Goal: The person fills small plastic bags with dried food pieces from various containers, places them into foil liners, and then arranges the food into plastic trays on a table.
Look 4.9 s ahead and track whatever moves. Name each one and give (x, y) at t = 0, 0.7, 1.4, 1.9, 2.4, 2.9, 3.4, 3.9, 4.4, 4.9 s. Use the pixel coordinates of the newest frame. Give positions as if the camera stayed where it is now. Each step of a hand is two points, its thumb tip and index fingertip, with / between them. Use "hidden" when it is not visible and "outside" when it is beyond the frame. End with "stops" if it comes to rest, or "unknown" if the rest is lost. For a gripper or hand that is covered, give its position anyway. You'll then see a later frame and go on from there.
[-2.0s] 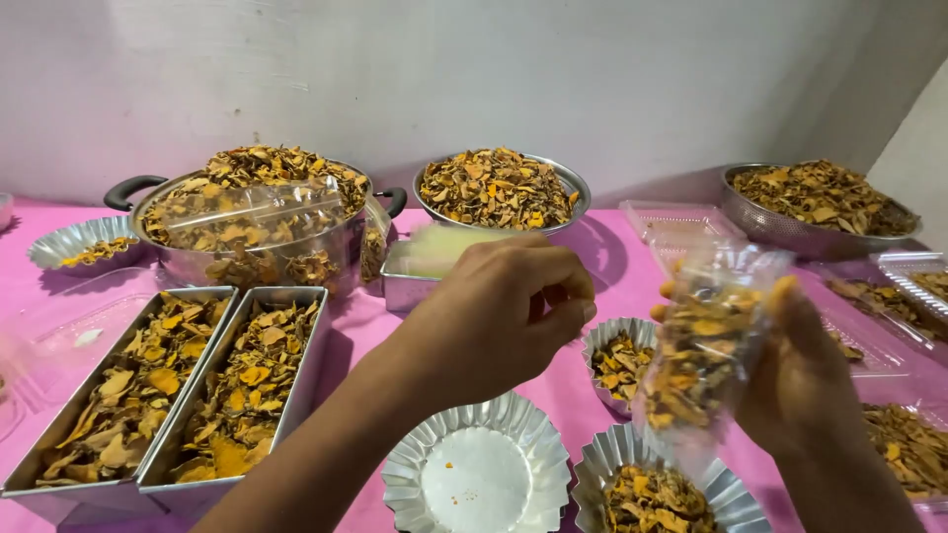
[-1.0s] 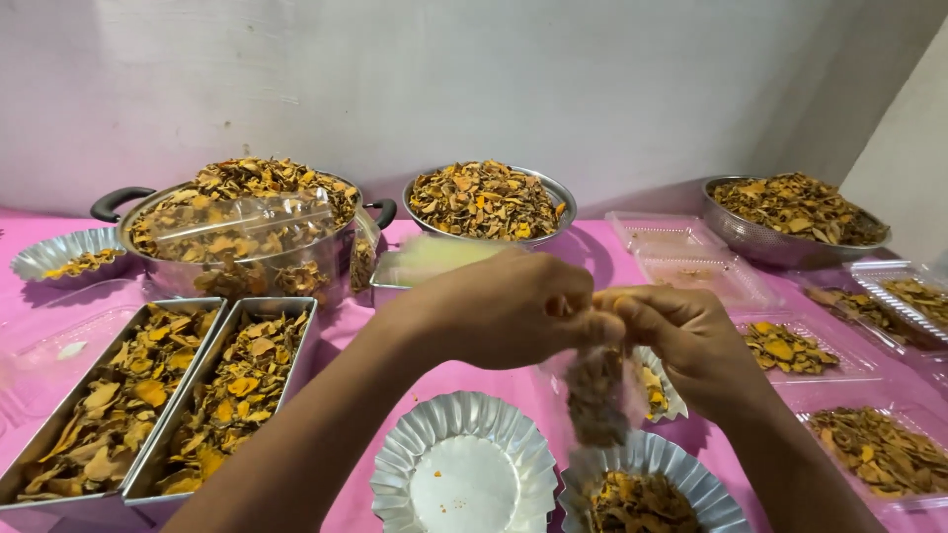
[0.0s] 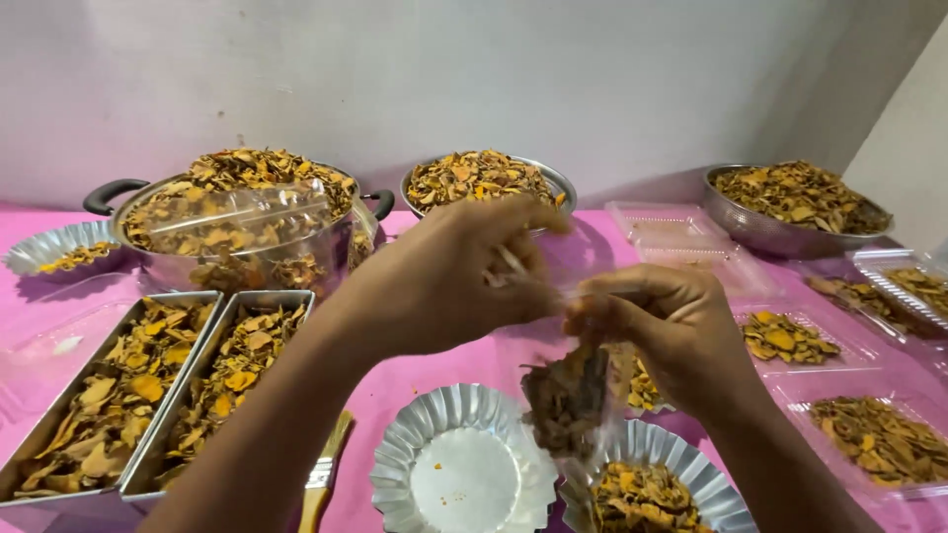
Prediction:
small filled plastic zip bag: (570, 392) (578, 428) (384, 272) (327, 263) (345, 269) (330, 269) stops
small fluted metal cup: (637, 385) (637, 385) (637, 385) (637, 385) (637, 385) (628, 361) (563, 352) (467, 435) (475, 438) (475, 438)
stack of fluted metal cups: (464, 469) (464, 469) (464, 469) (464, 469) (464, 469) (465, 454) (470, 446) (473, 493) stops
left hand: (561, 307)/(572, 234) (563, 324)/(535, 338) (318, 229)/(284, 258) (295, 240)/(279, 278) (342, 294)/(348, 286) outside/(440, 530) outside/(445, 509) outside/(386, 510) (430, 268)/(432, 244) (435, 235)/(441, 239)
right hand: (587, 307)/(573, 313) (585, 331)/(575, 339) (662, 244)/(628, 242) (638, 256)/(618, 254) (646, 315)/(653, 306) (660, 343)/(662, 358) (606, 325)/(596, 328) (512, 395)/(515, 374) (604, 321)/(595, 312) (605, 325)/(596, 321)

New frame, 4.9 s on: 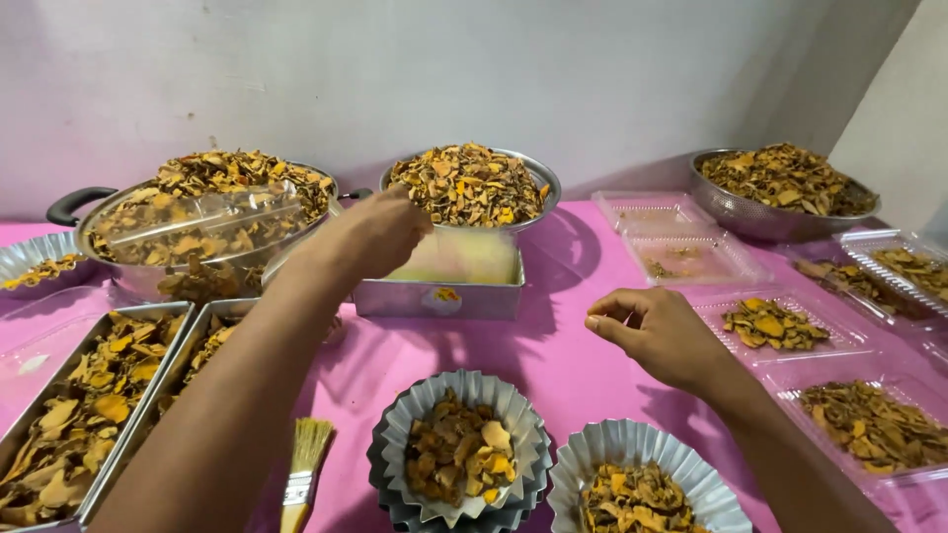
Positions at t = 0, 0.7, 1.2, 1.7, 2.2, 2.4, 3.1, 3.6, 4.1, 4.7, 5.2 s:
small clear plastic zip bag: hidden (552, 288) (542, 300) hidden hidden hidden hidden hidden (430, 446) (588, 404) (607, 345)
small fluted metal cup: (461, 447) (461, 447) (461, 447) (462, 443) (477, 387) (513, 376) (574, 363) (589, 371) (613, 383) stops
large fluted metal cup: (643, 492) (643, 492) (643, 492) (646, 490) (736, 463) (777, 448) (793, 422) (623, 392) (467, 448) stops
stack of fluted metal cups: (459, 503) (459, 503) (459, 503) (466, 505) (491, 457) (524, 441) (459, 531) stops
left hand: (418, 238)/(424, 242) (512, 305)/(518, 319) (493, 335)/(475, 369) outside/(415, 502) (425, 457)/(402, 489) (473, 421)/(451, 444) (521, 419)/(509, 423) (509, 408)/(486, 407) (450, 361)/(378, 398) (516, 376)/(501, 421) (578, 384)/(514, 408)
right hand: (593, 325)/(584, 320) (628, 301)/(618, 287) (610, 308)/(594, 305) (632, 436)/(638, 439) (722, 389)/(718, 409) (770, 381)/(772, 415) (799, 342)/(772, 346) (650, 325)/(640, 342) (504, 350)/(512, 328) (638, 429)/(504, 436) (585, 372)/(598, 398)

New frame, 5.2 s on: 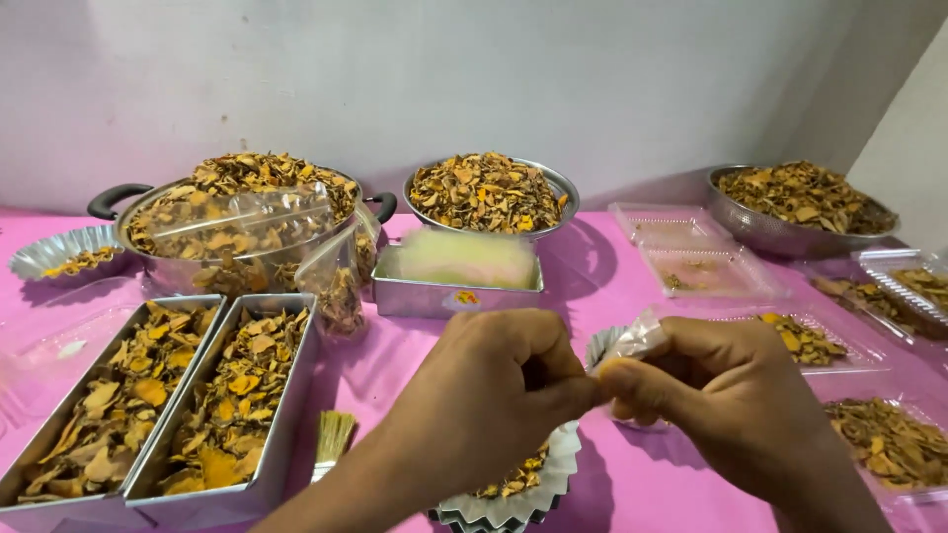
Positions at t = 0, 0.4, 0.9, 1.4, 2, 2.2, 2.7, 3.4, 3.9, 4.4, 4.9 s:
small clear plastic zip bag: (630, 348) (624, 329) (568, 328) (572, 361) (532, 291) (541, 291) (553, 293) (584, 307) (555, 357) (596, 389) (553, 403)
left hand: (602, 384)/(541, 403) (626, 413)/(555, 409) (525, 340)/(513, 349) (516, 344)/(560, 352) (515, 335)/(535, 309) (526, 339)/(529, 328) (525, 339)/(544, 304) (548, 318)/(517, 357) (577, 350)/(562, 396) (497, 468)/(520, 430) (491, 405)/(502, 411)
right hand: (607, 373)/(618, 399) (603, 363)/(603, 384) (582, 366)/(596, 361) (534, 388)/(596, 307) (619, 305)/(624, 311) (606, 316)/(617, 317) (609, 311)/(612, 320) (672, 341)/(663, 353) (525, 392)/(546, 302) (578, 447)/(557, 337) (550, 466)/(535, 352)

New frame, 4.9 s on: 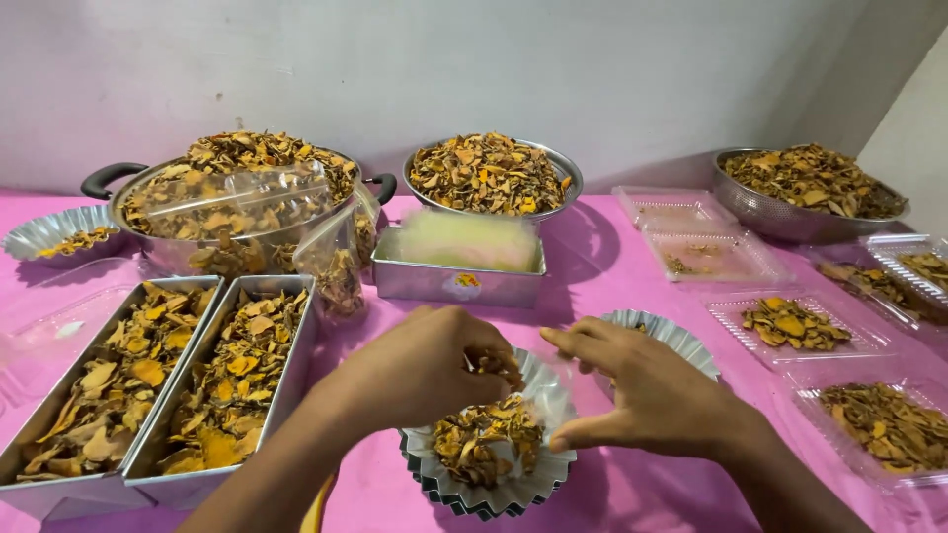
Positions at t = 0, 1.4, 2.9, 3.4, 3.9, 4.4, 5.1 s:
small clear plastic zip bag: (555, 388) (585, 356) (546, 402) (556, 373) (601, 359) (585, 362) (584, 364)
left hand: (493, 389)/(504, 395) (472, 432)/(507, 394) (510, 377)/(508, 386) (533, 347)/(524, 346) (494, 432)/(473, 427) (455, 467)/(505, 427) (482, 442)/(500, 449)
right hand: (551, 450)/(538, 336) (571, 381)/(570, 287) (514, 455)/(530, 335) (529, 416)/(542, 322) (593, 365)/(592, 285) (563, 392)/(570, 296) (559, 416)/(567, 309)

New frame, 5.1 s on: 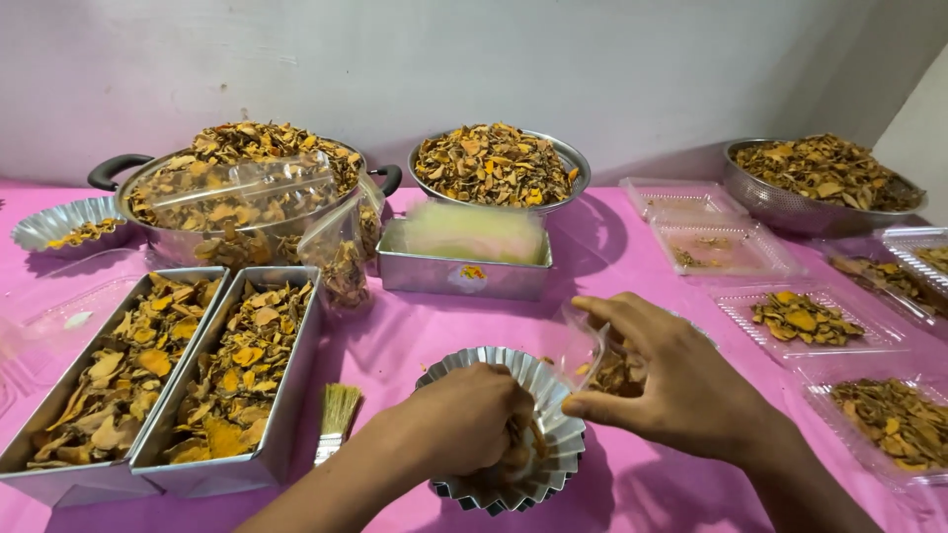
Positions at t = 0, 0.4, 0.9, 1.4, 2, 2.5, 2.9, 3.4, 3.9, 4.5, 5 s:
small clear plastic zip bag: (590, 358) (573, 370) (563, 377) (559, 376) (597, 335) (625, 328) (622, 332) (586, 356) (569, 367) (565, 363) (602, 336)
left hand: (487, 435)/(505, 443) (501, 362)/(518, 376) (509, 376)/(534, 376) (514, 357)/(520, 363) (502, 436)/(512, 418) (487, 494)/(532, 430) (504, 477)/(558, 447) (486, 361)/(472, 390) (518, 349)/(511, 339) (560, 316)/(541, 322) (523, 332)/(592, 324)
right hand: (564, 411)/(573, 303) (550, 428)/(553, 320) (538, 424)/(547, 323) (533, 427)/(530, 313) (565, 375)/(601, 261) (606, 337)/(636, 240) (595, 341)/(626, 247) (555, 412)/(580, 292) (533, 413)/(561, 301) (530, 405)/(559, 300) (575, 366)/(608, 268)

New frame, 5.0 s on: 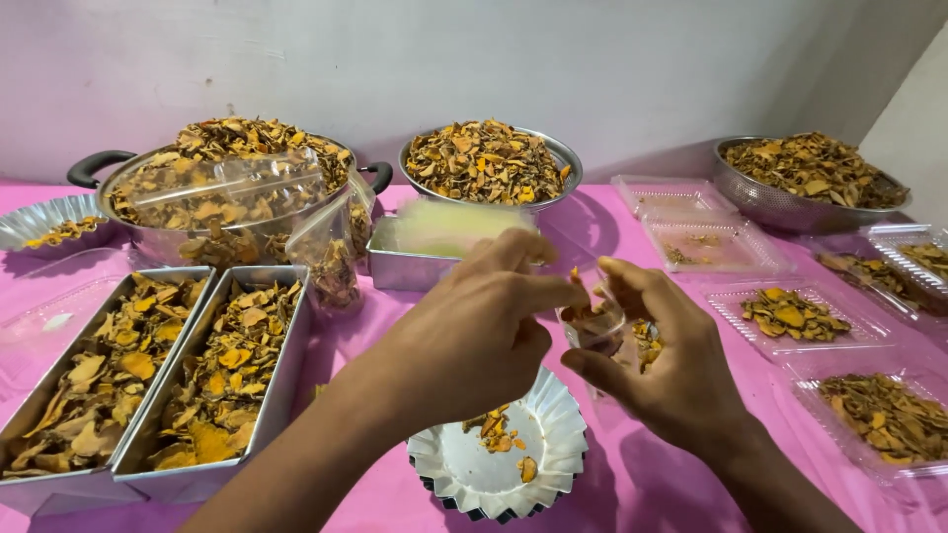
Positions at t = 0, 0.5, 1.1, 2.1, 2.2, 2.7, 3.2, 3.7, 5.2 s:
small clear plastic zip bag: (597, 333) (591, 354) (589, 342) (585, 342) (584, 342) (580, 354) (583, 350) (582, 346) (573, 345)
left hand: (517, 330)/(587, 322) (526, 393)/(589, 370) (488, 425)/(493, 399) (493, 425)/(505, 432) (500, 423)/(505, 431) (534, 334)/(543, 334) (557, 323)/(546, 312) (501, 292)/(484, 321) (492, 452)/(468, 452)
right hand: (570, 363)/(602, 265) (561, 384)/(574, 290) (568, 361)/(579, 284) (559, 368)/(569, 289) (557, 370)/(568, 289) (543, 392)/(562, 293) (543, 386)/(565, 292) stops

